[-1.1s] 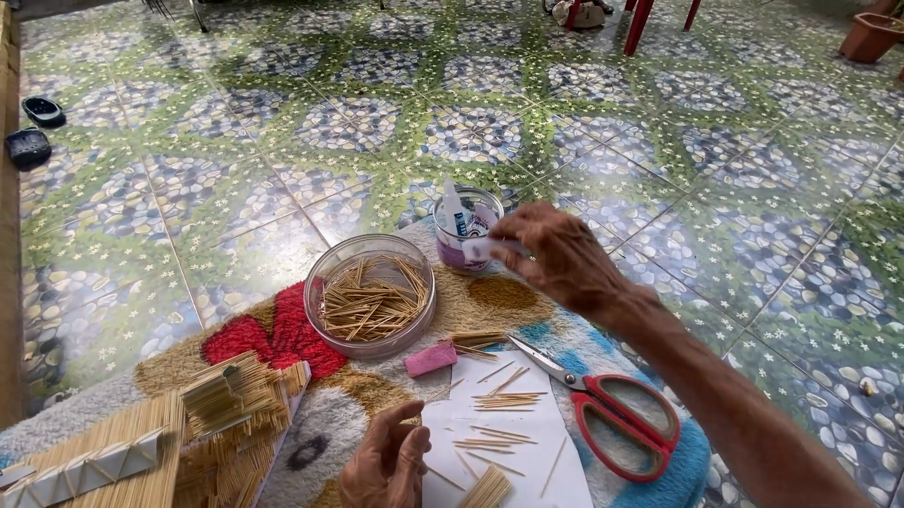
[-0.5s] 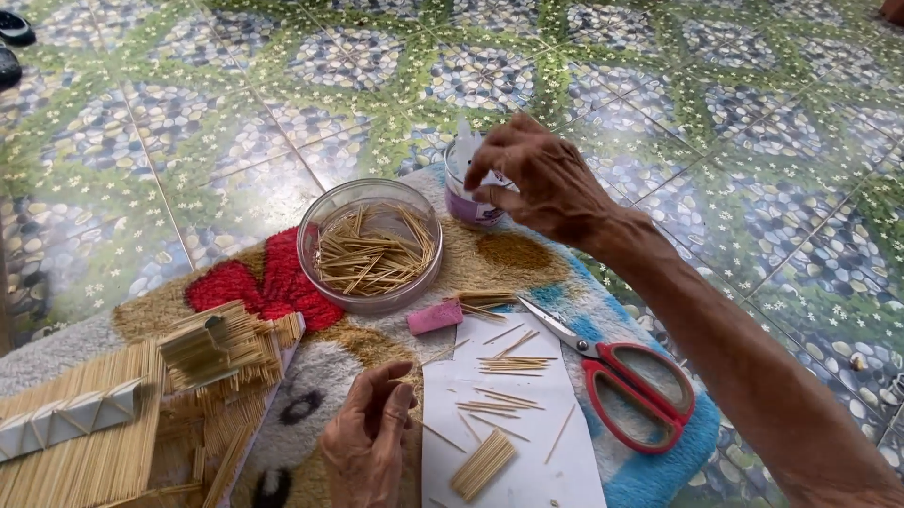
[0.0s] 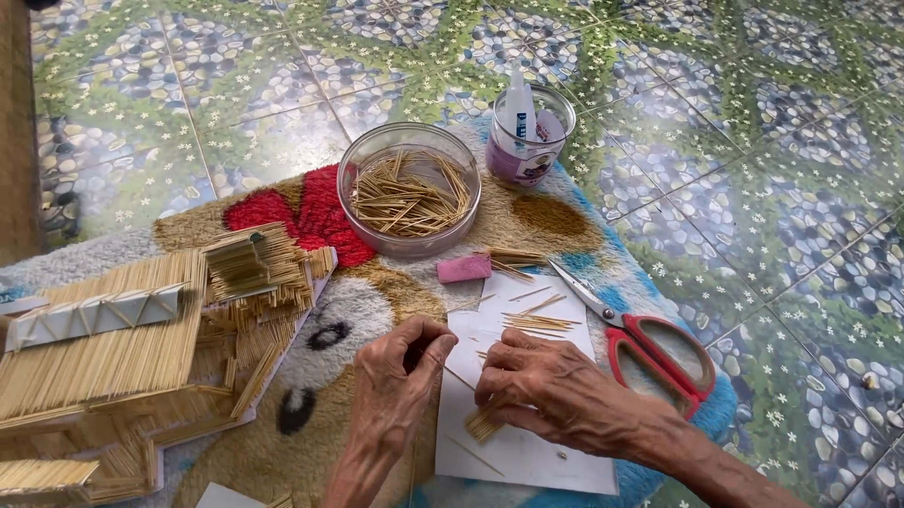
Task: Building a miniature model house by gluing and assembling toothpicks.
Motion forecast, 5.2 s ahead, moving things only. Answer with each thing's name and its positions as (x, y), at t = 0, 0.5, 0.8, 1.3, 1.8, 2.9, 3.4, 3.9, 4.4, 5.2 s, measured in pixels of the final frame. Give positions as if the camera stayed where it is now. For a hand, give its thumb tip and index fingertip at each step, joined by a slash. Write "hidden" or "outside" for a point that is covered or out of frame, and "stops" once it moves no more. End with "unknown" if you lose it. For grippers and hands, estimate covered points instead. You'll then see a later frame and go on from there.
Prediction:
flat glued toothpick panel: (486, 422) (510, 380) (490, 427) (490, 420) (501, 419) (490, 495) outside outside outside outside
left hand: (454, 345)/(450, 343) (466, 414)/(466, 429) (404, 355)/(401, 378) (453, 408)/(450, 414) (489, 464)/(460, 425) (453, 484)/(455, 439) (433, 503)/(454, 472) outside/(463, 477) outside/(460, 480) outside/(461, 485)
right hand: (490, 417)/(496, 406) (525, 376)/(522, 362) (484, 363)/(473, 346) (509, 421)/(501, 407) (509, 414)/(507, 409) (507, 490)/(473, 483) outside outside (513, 496)/outside outside/(517, 497)

